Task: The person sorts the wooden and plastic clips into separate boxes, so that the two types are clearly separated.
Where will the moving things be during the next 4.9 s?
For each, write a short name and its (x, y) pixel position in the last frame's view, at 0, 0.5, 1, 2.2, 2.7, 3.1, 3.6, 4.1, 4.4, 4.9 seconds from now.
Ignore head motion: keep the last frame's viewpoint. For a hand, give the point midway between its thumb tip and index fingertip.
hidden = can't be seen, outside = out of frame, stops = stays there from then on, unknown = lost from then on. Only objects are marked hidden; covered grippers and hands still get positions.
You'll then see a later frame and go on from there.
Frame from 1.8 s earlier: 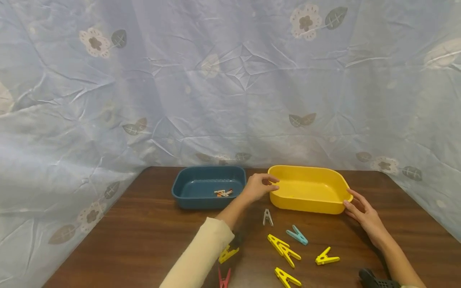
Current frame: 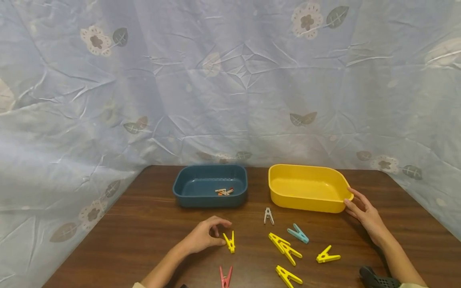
yellow plastic clip: (230, 243) (234, 243) (233, 242) (234, 241) (234, 240) (237, 232) (245, 215) (259, 198) (269, 190) (283, 184)
left hand: (229, 233) (231, 240) (229, 240) (229, 240) (228, 239) (232, 232) (239, 214) (254, 197) (264, 191) (279, 185)

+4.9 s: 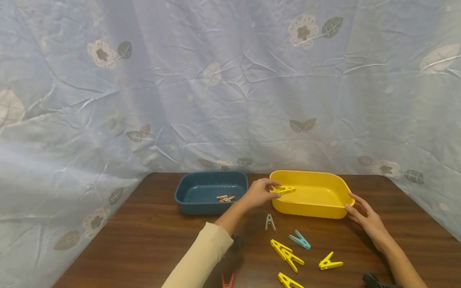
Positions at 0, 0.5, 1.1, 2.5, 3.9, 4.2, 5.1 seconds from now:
red plastic clip: (228, 282) (228, 282) (228, 282) (228, 282) (228, 282) (228, 283) (240, 275)
left hand: (281, 190) (286, 191) (285, 192) (285, 187) (228, 273) (228, 278) (234, 270)

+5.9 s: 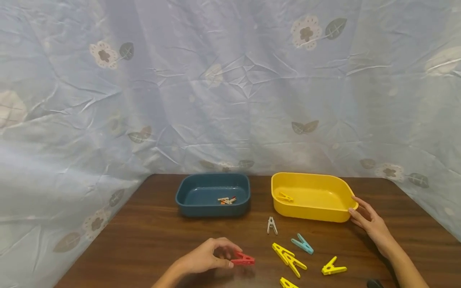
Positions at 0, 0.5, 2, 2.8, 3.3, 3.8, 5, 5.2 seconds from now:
red plastic clip: (243, 259) (250, 242) (278, 202) (288, 196) (290, 190) (295, 193) stops
left hand: (237, 257) (244, 240) (271, 203) (282, 196) (286, 190) (290, 194) stops

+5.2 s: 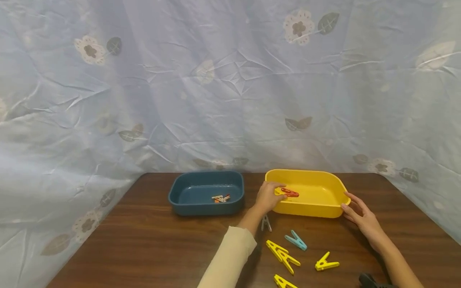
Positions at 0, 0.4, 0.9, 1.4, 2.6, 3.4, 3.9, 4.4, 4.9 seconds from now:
gray plastic clip: (265, 222) (265, 222) (265, 222) (265, 222) (264, 222) (266, 223) (267, 222) (269, 222) (271, 215)
left hand: (285, 190) (285, 189) (275, 190) (267, 215) (263, 225) (261, 223) (262, 222) (264, 223) (267, 215)

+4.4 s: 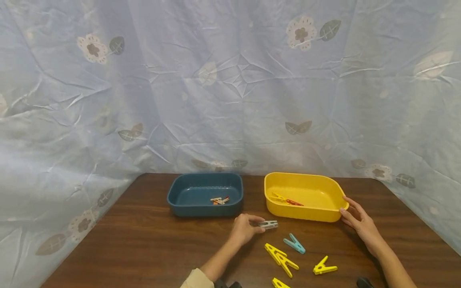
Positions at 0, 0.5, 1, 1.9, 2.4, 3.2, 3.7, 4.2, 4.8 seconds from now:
gray plastic clip: (269, 225) (271, 217) (282, 199) (290, 192) (289, 195) (286, 201) stops
left hand: (263, 225) (266, 218) (277, 199) (286, 192) (285, 194) (285, 191) (285, 190) (285, 191) (278, 234)

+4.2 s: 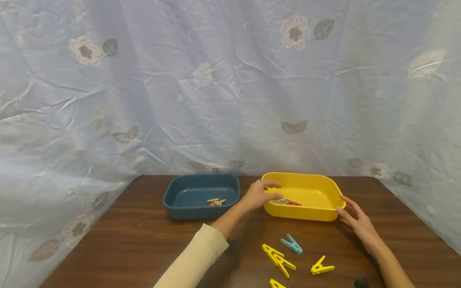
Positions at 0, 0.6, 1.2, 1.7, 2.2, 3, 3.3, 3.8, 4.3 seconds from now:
yellow plastic clip: (272, 253) (272, 253) (271, 252) (264, 240) (263, 234) (266, 230) (267, 229) (268, 226) (276, 214)
left hand: (282, 191) (275, 235) (270, 250) (262, 238) (261, 233) (263, 228) (264, 228) (266, 225) (274, 213)

